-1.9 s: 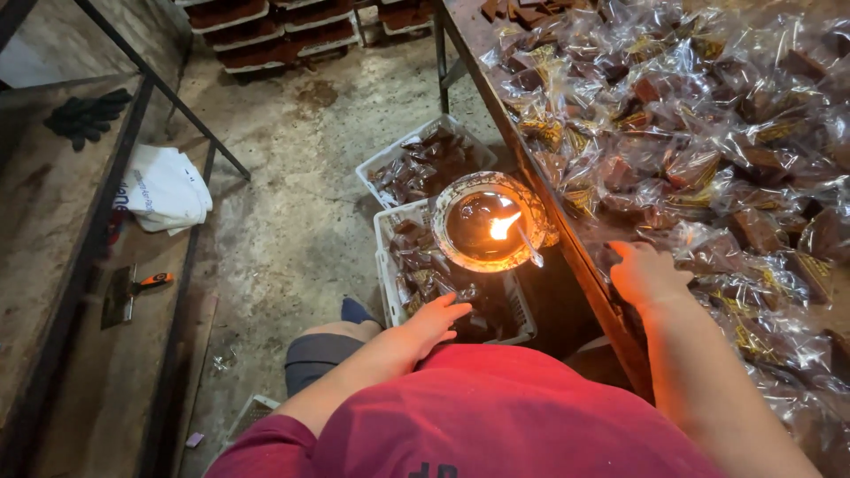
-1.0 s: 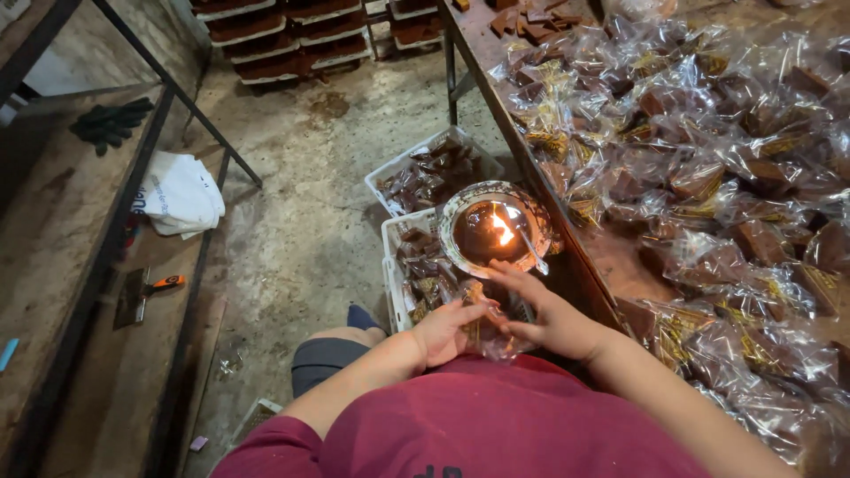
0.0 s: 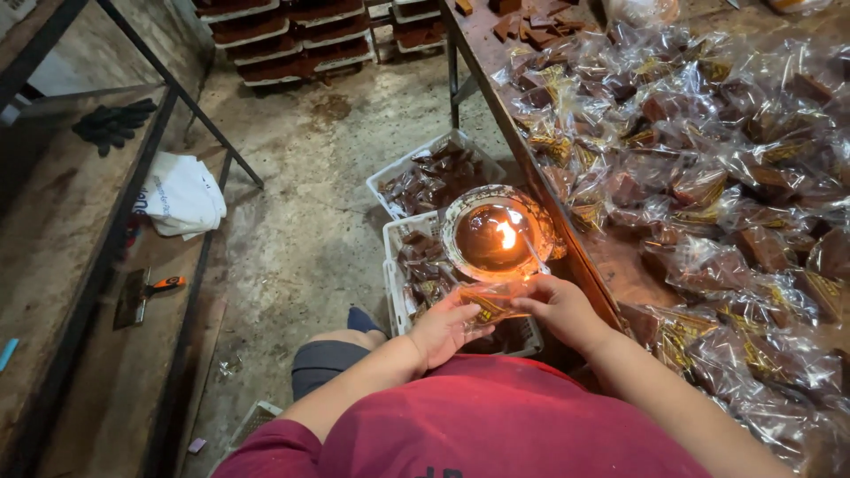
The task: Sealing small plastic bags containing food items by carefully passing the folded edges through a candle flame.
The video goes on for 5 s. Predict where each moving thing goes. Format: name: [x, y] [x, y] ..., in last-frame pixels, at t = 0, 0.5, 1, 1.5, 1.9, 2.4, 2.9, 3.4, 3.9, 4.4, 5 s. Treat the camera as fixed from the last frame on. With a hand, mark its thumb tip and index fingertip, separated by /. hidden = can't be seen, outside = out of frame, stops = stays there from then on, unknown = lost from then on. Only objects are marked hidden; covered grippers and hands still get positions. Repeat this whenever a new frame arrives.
clear bag of brown sweet with yellow label: [489, 304] [496, 322] [504, 327] [501, 333] [496, 325] [494, 291] [509, 289] [505, 323] hidden hidden hidden
left hand: [480, 306]/[484, 288] [482, 307]/[483, 306] [487, 309]/[485, 313] [502, 325]/[501, 306] [513, 348]/[505, 325] [496, 286]/[504, 301] [510, 307]/[507, 316] [501, 320]/[499, 290] [474, 311]/[468, 304] [467, 318]/[467, 313] [467, 318]/[468, 316]
right hand: [510, 304]/[516, 297] [519, 298]/[500, 279] [521, 292]/[514, 278] [501, 309]/[514, 324] [505, 309]/[504, 307] [562, 255]/[549, 259] [515, 284]/[509, 279] [506, 297]/[517, 311] [637, 262]/[673, 224] [662, 279]/[663, 228] [627, 276]/[658, 240]

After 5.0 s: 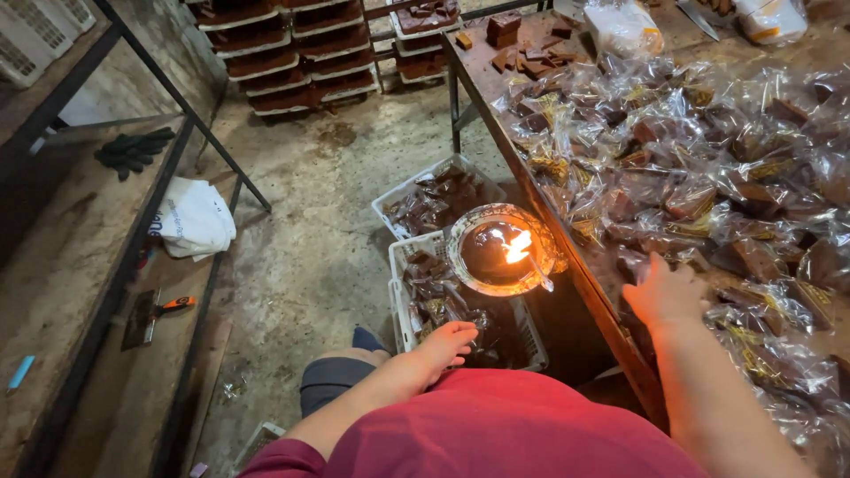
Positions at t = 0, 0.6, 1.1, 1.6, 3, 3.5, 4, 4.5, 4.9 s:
clear bag of brown sweet with yellow label: [691, 279] [629, 274] [503, 342] [491, 325] [499, 334] [503, 348] [506, 324] [496, 302] [510, 296]
left hand: [475, 330]/[475, 329] [478, 332]/[475, 327] [501, 352]/[497, 335] [483, 326]/[478, 316] [509, 349]/[498, 334] [520, 356]/[518, 350] [519, 353]/[513, 336] [497, 291]/[509, 309] [506, 299]/[515, 317]
right hand: [628, 287]/[656, 253] [652, 267]/[636, 236] [514, 308]/[515, 310] [519, 302]/[524, 309] [518, 302]/[516, 309] [507, 327]/[509, 327] [496, 322]/[495, 322] [564, 274]/[558, 269] [527, 289]/[524, 289]

